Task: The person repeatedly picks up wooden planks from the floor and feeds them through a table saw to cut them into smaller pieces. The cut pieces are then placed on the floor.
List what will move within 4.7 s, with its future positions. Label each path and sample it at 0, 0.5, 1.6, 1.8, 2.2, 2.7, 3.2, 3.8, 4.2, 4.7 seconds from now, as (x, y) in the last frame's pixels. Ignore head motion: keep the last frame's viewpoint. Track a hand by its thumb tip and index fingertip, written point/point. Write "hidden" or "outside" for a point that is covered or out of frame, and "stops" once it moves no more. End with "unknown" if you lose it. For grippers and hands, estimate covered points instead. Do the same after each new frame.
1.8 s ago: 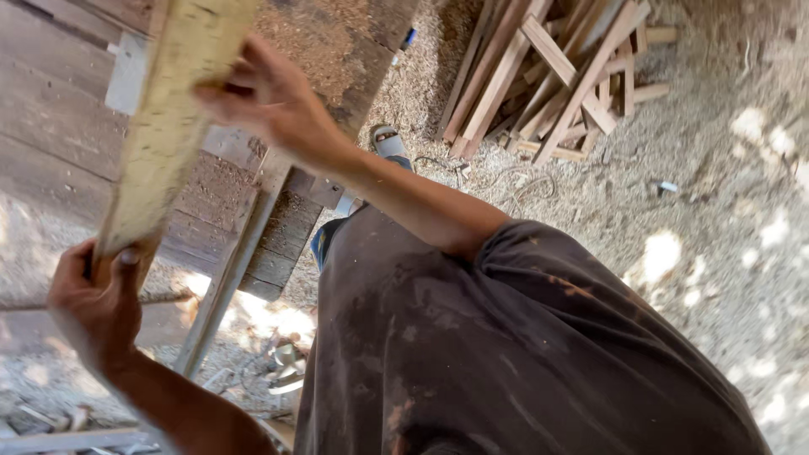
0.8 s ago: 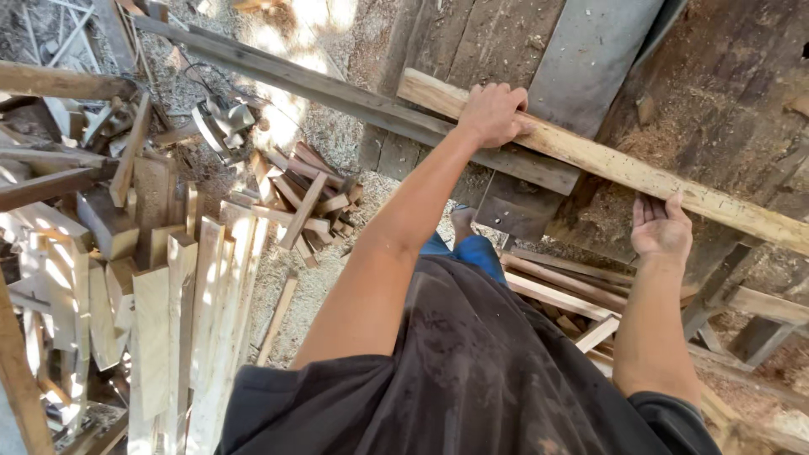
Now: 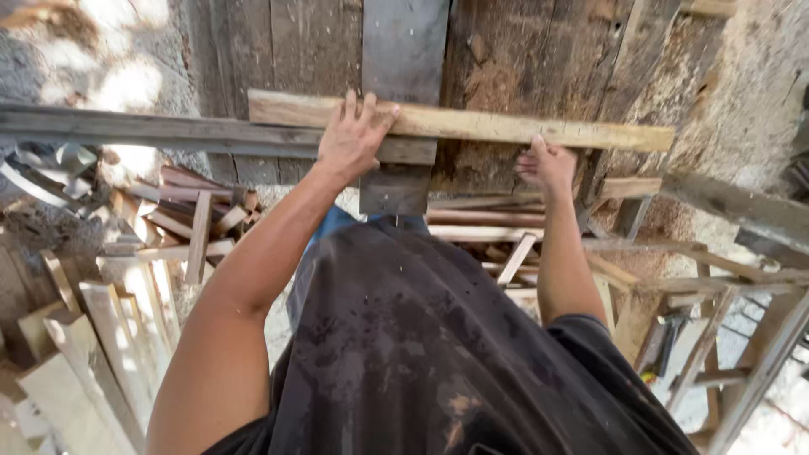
pale yellow wooden plank: (461, 124) (467, 52) (549, 133) (543, 142) (532, 128) (479, 139) (412, 138) (429, 123) (429, 117) (387, 122)
short wooden plank piece: hidden hidden (344, 108) (349, 120) (180, 162) hidden hidden hidden hidden hidden
left hand: (378, 168)/(397, 107) (376, 99)/(401, 30) (365, 109)/(362, 69) (355, 121)/(355, 100) (201, 207)/(180, 192) (239, 228)/(193, 209) (366, 147)/(360, 127) (384, 176)/(393, 110) (372, 138)/(388, 98) (343, 169)/(344, 100)
right hand: (532, 137)/(532, 144) (548, 80)/(554, 40) (558, 145)/(575, 119) (551, 166)/(567, 139) (513, 154)/(523, 133) (463, 169)/(462, 142) (471, 170)/(492, 129) (500, 153)/(505, 118) (498, 144)/(504, 109) (473, 151)/(480, 110)

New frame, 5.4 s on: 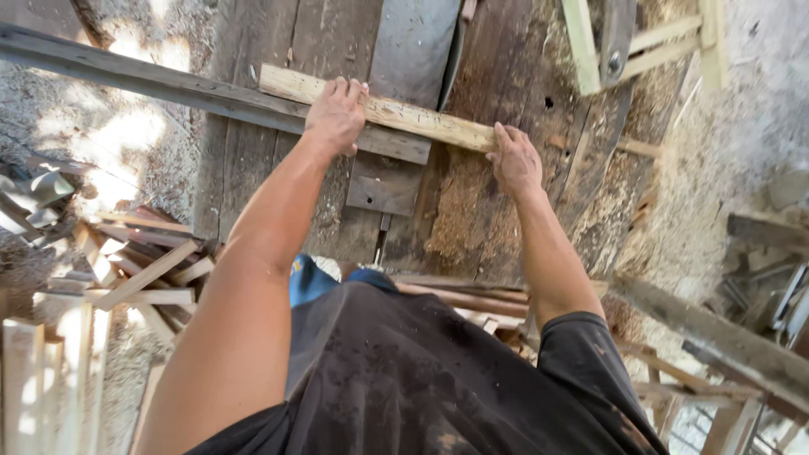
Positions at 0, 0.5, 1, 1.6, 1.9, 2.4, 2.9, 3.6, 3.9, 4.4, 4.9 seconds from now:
pale yellow wooden plank: (386, 112) (362, 85) (374, 150) (207, 197) (168, 290) (184, 290) stops
long narrow wooden plank: (149, 398) (149, 398) (149, 398) (149, 398) (149, 398) (149, 398) (149, 398) (225, 430) outside (203, 415) (225, 334)
left hand: (346, 152)/(362, 82) (359, 139)/(377, 70) (345, 169)/(339, 148) (156, 302)/(157, 301) (98, 378)/(83, 384) outside/(273, 448) outside outside outside outside (119, 451)/(130, 435)
right hand: (490, 157)/(499, 125) (530, 149)/(534, 147) (631, 363)/outside (362, 250)/(374, 227) (368, 290)/(374, 272) (333, 376)/(341, 364) (205, 383)/(209, 365) (210, 411)/(210, 396) (226, 449)/(244, 422) (336, 388)/(306, 360) (401, 420)/(409, 351)

